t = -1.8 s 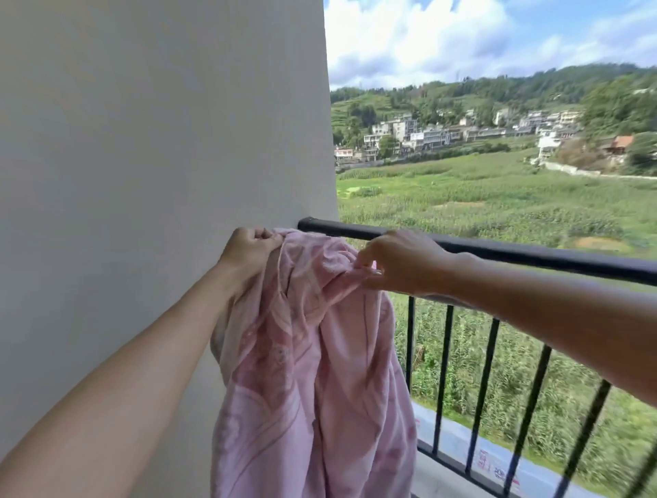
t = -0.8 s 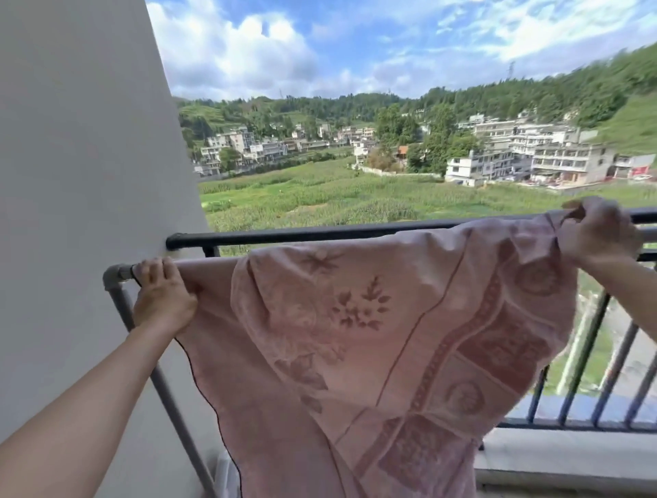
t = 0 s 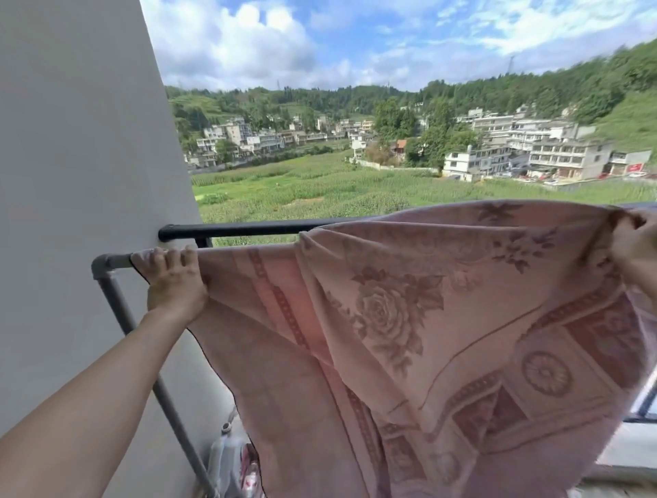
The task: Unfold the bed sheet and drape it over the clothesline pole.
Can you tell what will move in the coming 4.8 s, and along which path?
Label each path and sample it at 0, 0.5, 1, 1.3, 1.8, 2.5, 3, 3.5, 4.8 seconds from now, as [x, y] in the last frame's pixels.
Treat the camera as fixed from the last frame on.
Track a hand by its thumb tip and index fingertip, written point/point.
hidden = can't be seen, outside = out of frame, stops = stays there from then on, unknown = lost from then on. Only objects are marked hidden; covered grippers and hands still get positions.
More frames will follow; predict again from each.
pink floral bed sheet: [416, 344] [392, 340] [406, 334] [383, 347] [379, 357] [382, 345] [463, 341] [541, 343] outside
left hand: [194, 284]/[185, 255] [275, 261]/[267, 244] [136, 298]/[143, 295] [284, 267]/[274, 243] [210, 268]/[213, 268] [345, 243]/[348, 228] [487, 232]/[450, 219] [480, 240]/[443, 246] outside
right hand: [619, 220]/[615, 237] [419, 245]/[419, 225] [576, 213]/[570, 220] [417, 244]/[424, 217] [498, 225]/[499, 226] [491, 228]/[490, 221] [645, 206]/[633, 215] outside outside

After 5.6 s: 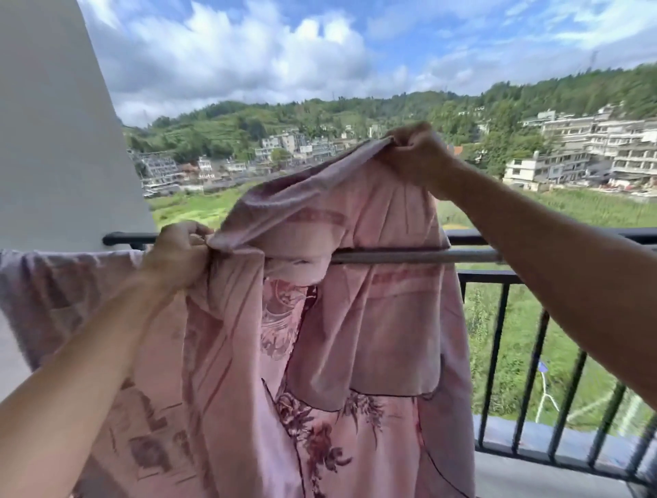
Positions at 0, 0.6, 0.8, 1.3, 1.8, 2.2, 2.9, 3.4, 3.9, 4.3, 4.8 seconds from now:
pink floral bed sheet: [272, 349] [279, 351] [288, 325] [277, 318] [225, 330] [185, 314] [149, 342] [270, 328] [255, 351] [304, 339] [361, 366]
left hand: [223, 237]/[224, 233] [289, 200]/[297, 206] [257, 179]/[260, 193] [292, 237]/[287, 239] [238, 216]/[249, 222] [196, 213]/[213, 222] [200, 250]/[203, 249] [229, 260]/[214, 256] [266, 259]/[265, 239] [287, 262]/[282, 241] [345, 261]/[336, 241]
right hand: [377, 152]/[386, 164] [393, 251]/[398, 248] [385, 185]/[391, 190] [284, 182]/[285, 192] [301, 268]/[301, 238] [270, 162]/[267, 169] [249, 245]/[257, 247] [486, 100]/[474, 128] [329, 247]/[340, 250] [585, 234]/[603, 253] [476, 231]/[478, 246]

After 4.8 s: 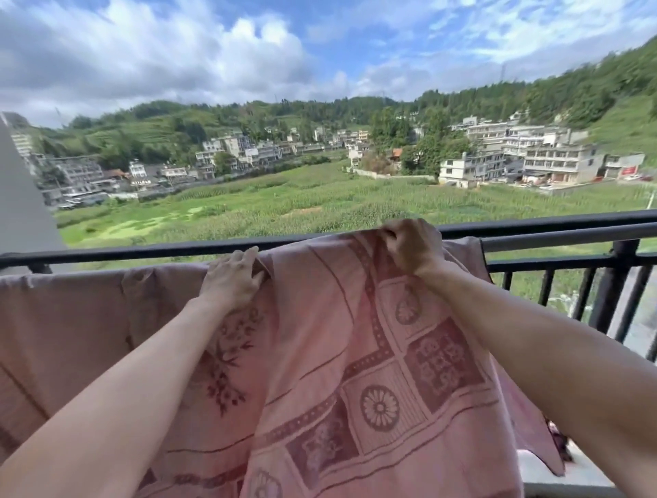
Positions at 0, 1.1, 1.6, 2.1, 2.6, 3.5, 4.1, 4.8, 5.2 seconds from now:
pink floral bed sheet: [282, 375] [342, 377] [408, 343] [426, 348] [497, 341] [568, 337] [583, 316] outside outside
left hand: [263, 268]/[255, 248] [341, 248]/[339, 237] [414, 246]/[407, 242] [513, 247]/[498, 242] [518, 244]/[503, 238] outside/[641, 235] outside outside outside
right hand: [384, 230]/[387, 245] [494, 218]/[501, 212] outside [644, 230]/[645, 258] outside outside outside outside outside

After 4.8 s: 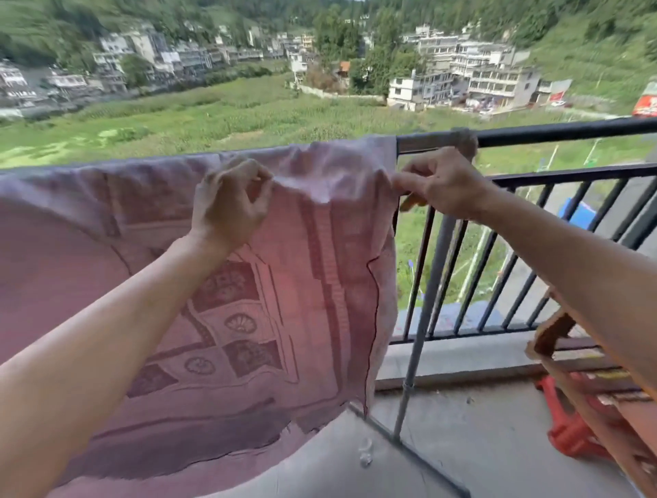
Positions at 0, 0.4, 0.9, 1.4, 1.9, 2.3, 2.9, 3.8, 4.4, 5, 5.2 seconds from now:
pink floral bed sheet: [205, 318] [217, 321] [264, 294] [280, 298] [312, 314] [295, 315] [279, 315] [105, 305] stops
left hand: [268, 177]/[267, 181] [342, 174]/[329, 167] [353, 136]/[354, 140] [355, 126]/[362, 126] [369, 153]/[349, 135] [330, 159]/[317, 145] [323, 148]/[314, 146] outside outside outside outside
right hand: [396, 174]/[400, 187] [401, 141]/[396, 136] [411, 131]/[400, 132] [386, 111]/[386, 114] [464, 122]/[464, 119] [466, 116]/[459, 104] [450, 129]/[449, 133] outside outside outside outside

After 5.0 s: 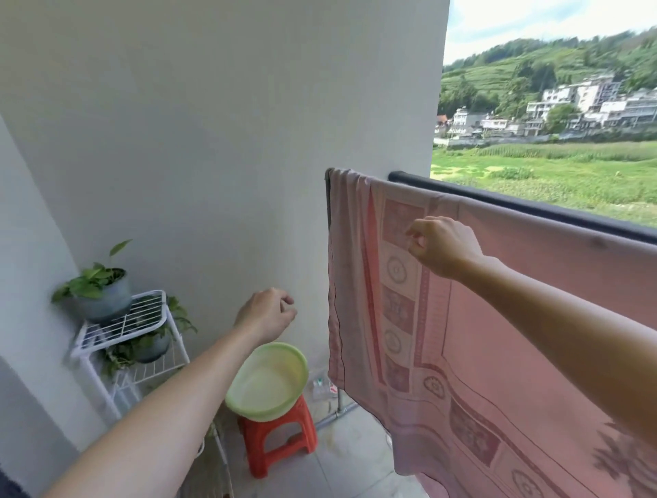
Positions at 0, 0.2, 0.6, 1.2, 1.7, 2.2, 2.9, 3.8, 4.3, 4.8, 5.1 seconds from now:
pink floral bed sheet: [503, 344] [503, 344] [408, 268] [376, 271] [371, 290] [352, 261] [358, 256] [362, 265] [386, 259] [436, 282] [489, 319]
left hand: [294, 310]/[292, 307] [304, 268]/[302, 267] [317, 218]/[316, 221] [324, 233]/[320, 233] [303, 252]/[298, 251] [333, 172]/[329, 179] [326, 171]/[325, 170] [322, 199]/[319, 201] [387, 186]/[392, 177] [396, 193]/[398, 181] [391, 193]/[395, 177]
right hand: [411, 241]/[406, 234] [394, 206]/[393, 196] [378, 186]/[387, 183] [377, 181]/[392, 180] [372, 194]/[380, 197] [370, 180]/[386, 184] [379, 178]/[391, 184] [393, 175]/[401, 175] [440, 189]/[462, 197] [531, 207]/[538, 205] [582, 211]/[611, 201]

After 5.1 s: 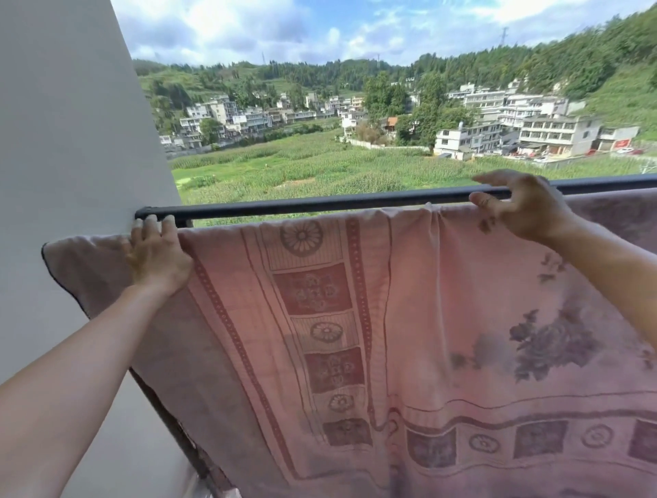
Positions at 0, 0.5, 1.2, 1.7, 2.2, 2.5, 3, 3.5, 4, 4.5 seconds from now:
pink floral bed sheet: [395, 339] [373, 339] [321, 337] [387, 324] [506, 321] [629, 316] [629, 316] [629, 316] outside outside
left hand: [174, 252]/[163, 225] [110, 244]/[107, 243] [136, 236]/[147, 223] [373, 222]/[378, 211] [428, 207]/[409, 201] [629, 230]/[620, 223] outside outside outside outside
right hand: [468, 195]/[470, 179] [474, 191]/[475, 192] [411, 197]/[418, 202] [493, 207]/[498, 195] [599, 176]/[597, 186] outside outside unknown

